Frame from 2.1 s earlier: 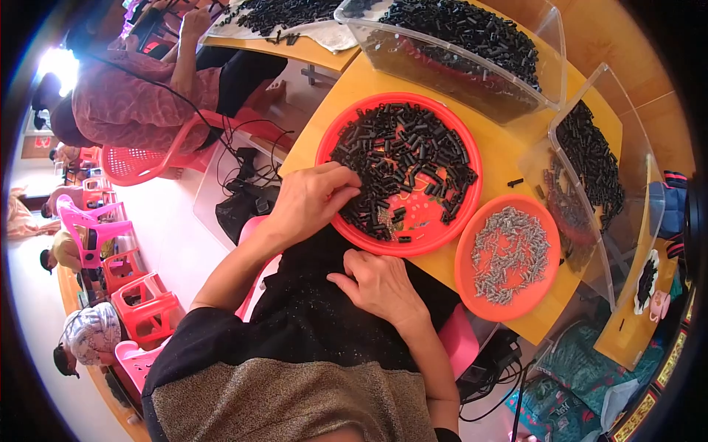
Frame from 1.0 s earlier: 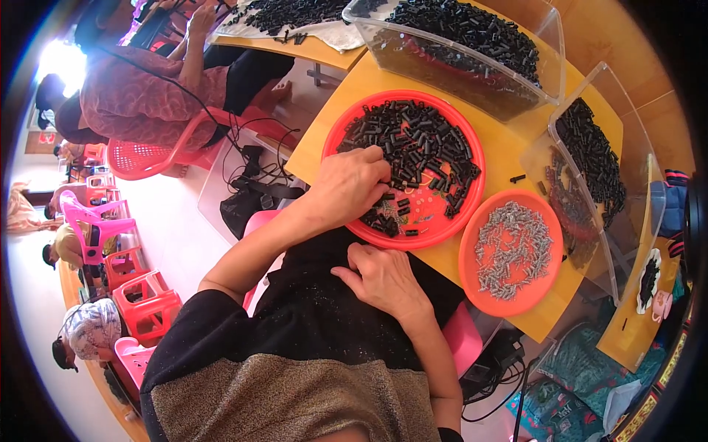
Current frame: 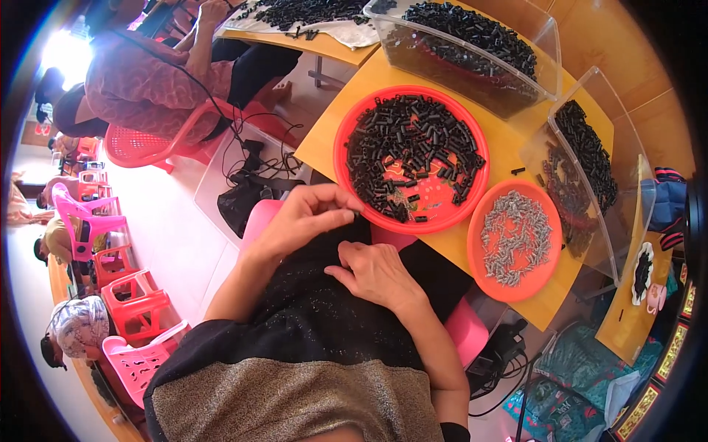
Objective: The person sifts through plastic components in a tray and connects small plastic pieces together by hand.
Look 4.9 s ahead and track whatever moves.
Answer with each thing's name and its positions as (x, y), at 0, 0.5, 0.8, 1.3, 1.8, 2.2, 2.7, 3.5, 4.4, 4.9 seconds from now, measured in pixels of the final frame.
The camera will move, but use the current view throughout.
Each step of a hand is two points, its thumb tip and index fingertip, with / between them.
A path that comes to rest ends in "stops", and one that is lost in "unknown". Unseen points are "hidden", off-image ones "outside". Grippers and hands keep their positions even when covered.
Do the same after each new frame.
small black plastic tube piece: (356, 214) (367, 236) (356, 242) (376, 230) (379, 233) (384, 224) stops
small metal spring clip: hidden hidden hidden hidden hidden hidden hidden hidden (387, 216) (401, 206)
left hand: (352, 222)/(359, 217) (365, 237)/(371, 249) (355, 234)/(359, 255) (369, 225)/(379, 240) (374, 239)/(384, 237) (381, 231)/(390, 229) (381, 229)/(389, 227) (374, 220)/(392, 218) (371, 226)/(387, 220) (374, 225)/(391, 216)
right hand: (334, 279)/(352, 267) (327, 286)/(345, 276) (373, 269)/(387, 267) (464, 225)/(471, 221) (445, 212)/(453, 209) (445, 213)/(453, 210) (441, 221)/(461, 212) (444, 211)/(458, 209) (390, 234)/(392, 230) (389, 239)/(395, 230)

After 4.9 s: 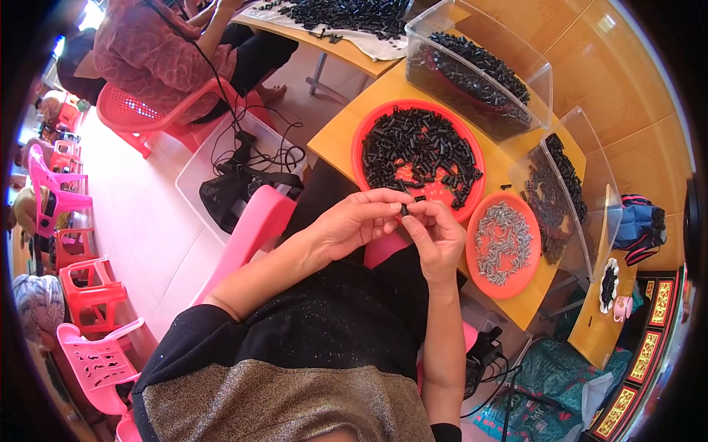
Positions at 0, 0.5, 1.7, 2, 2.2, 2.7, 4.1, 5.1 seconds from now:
small black plastic tube piece: (404, 210) (389, 200) (392, 200) (398, 213) (398, 215) (403, 215) (396, 206) (395, 203)
small metal spring clip: (419, 200) (427, 196) (403, 192) hidden hidden hidden hidden hidden
left hand: (396, 213)/(410, 208) (383, 201)/(391, 195) (386, 199)/(397, 196) (393, 214)/(406, 216) (392, 214)/(404, 216) (398, 214)/(404, 219) (387, 201)/(398, 198) (387, 204)/(391, 194)
right hand: (408, 228)/(413, 220) (436, 204)/(439, 201) (415, 204)/(416, 197) (407, 221)/(408, 211) (405, 223)/(405, 214) (413, 225)/(415, 215) (400, 230)/(406, 222) (399, 223)/(407, 220)

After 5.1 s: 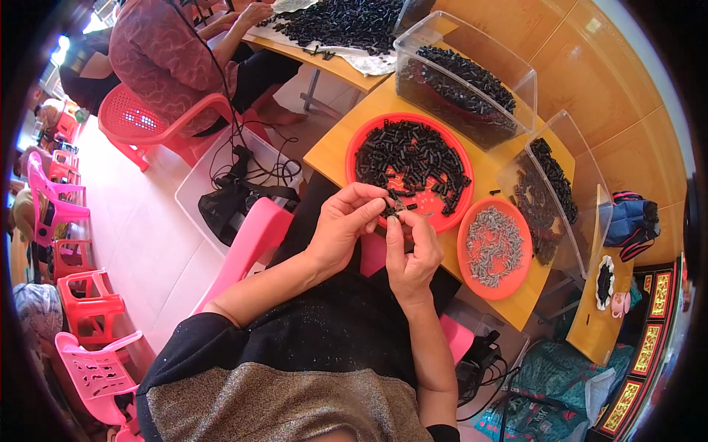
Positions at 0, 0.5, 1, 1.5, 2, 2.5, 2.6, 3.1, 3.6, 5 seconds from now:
small black plastic tube piece: (387, 210) (387, 210) (390, 215) (392, 221) (388, 216) (391, 217) (390, 217) (386, 217) (398, 223) (400, 228)
left hand: (380, 211)/(384, 202) (381, 211)/(386, 203) (385, 217)/(391, 209) (387, 223)/(395, 216) (384, 216)/(390, 209) (386, 215)/(396, 210) (386, 214)/(395, 208) (382, 209)/(389, 219) (391, 229)/(398, 240) (396, 233)/(399, 248)
right hand: (392, 229)/(400, 226) (386, 231)/(392, 233) (384, 236)/(394, 238) (389, 235)/(400, 238) (383, 235)/(395, 240) (382, 234)/(401, 217) (381, 236)/(398, 213) (376, 238)/(393, 211) (383, 248)/(403, 224) (387, 250)/(408, 228)

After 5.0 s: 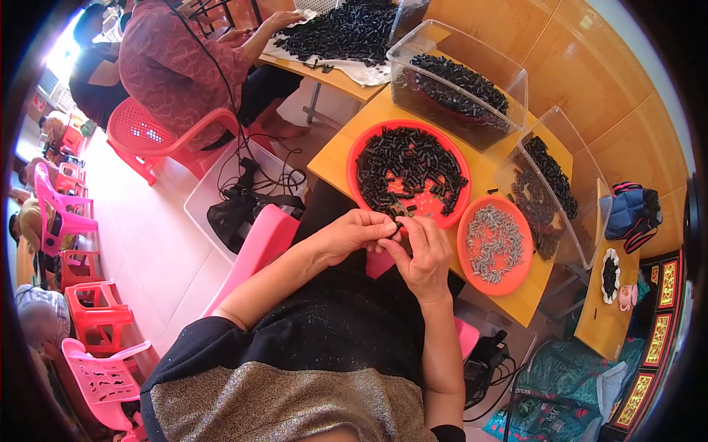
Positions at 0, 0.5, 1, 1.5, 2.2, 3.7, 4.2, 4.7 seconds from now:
left hand: (396, 232)/(398, 246) (396, 241)/(396, 252) (393, 248)/(393, 259) (394, 239)/(389, 254) (403, 253)/(395, 257) (395, 229)/(400, 240) (400, 239)/(403, 234) (400, 245)/(402, 236)
right hand: (387, 248)/(406, 226) (387, 252)/(405, 243) (383, 258)/(401, 251) (372, 260)/(390, 254) (361, 265)/(378, 256) (489, 227)/(465, 206) (402, 239)/(400, 246) (392, 252)/(398, 253)

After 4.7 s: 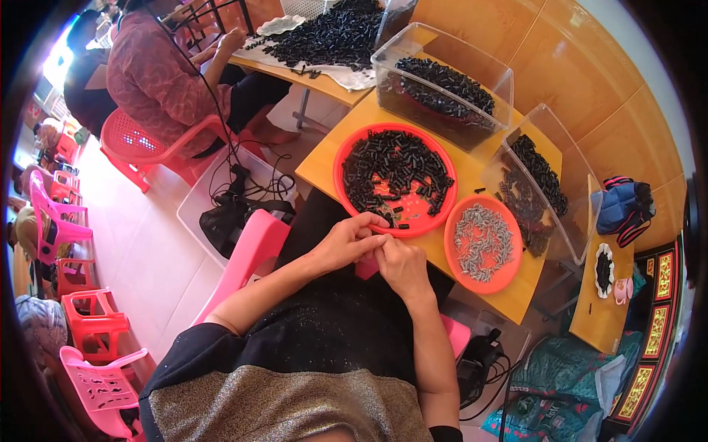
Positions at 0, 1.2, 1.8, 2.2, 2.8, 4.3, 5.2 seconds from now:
left hand: (386, 246)/(389, 238) (383, 247)/(386, 238) (401, 206)/(398, 203) (401, 208)/(399, 203) (400, 202)/(398, 196) (404, 218)/(401, 210) (407, 218)/(406, 211)

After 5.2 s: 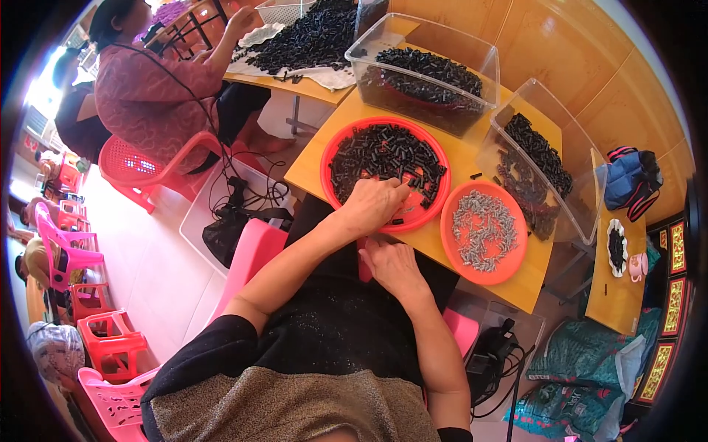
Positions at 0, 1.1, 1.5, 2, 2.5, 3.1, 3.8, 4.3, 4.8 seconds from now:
small black plastic tube piece: hidden hidden hidden hidden hidden hidden hidden (388, 196) (397, 207)
small metal spring clip: hidden hidden hidden hidden hidden hidden (395, 218) (411, 213) (404, 215)
left hand: (400, 213)/(398, 205) (386, 197)/(385, 193) (386, 198)/(388, 193) (387, 196)/(388, 194) (389, 201)/(384, 196) (389, 197)/(383, 194) (394, 224)/(393, 229) (380, 196)/(396, 192) (388, 211)/(398, 205)
right hand: (366, 261)/(375, 256) (367, 262)/(377, 258) (368, 263)/(377, 258) (368, 263)/(377, 258) (368, 259)/(378, 257) (372, 248)/(381, 249) (403, 232)/(406, 220) (414, 228)/(420, 224) (408, 228)/(414, 223)

